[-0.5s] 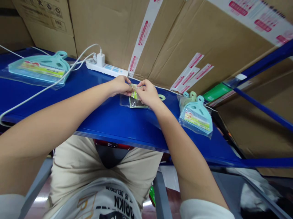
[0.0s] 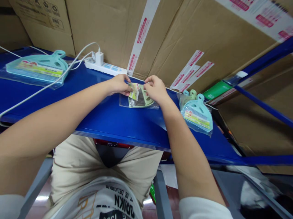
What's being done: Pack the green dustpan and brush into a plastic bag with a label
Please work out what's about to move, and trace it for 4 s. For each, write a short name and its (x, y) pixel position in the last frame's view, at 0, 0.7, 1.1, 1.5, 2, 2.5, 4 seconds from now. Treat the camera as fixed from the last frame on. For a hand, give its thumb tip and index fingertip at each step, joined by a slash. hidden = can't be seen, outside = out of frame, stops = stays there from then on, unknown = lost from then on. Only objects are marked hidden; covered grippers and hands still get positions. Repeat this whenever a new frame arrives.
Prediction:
right hand: (143, 87)/(142, 85) (155, 94)/(154, 95) stops

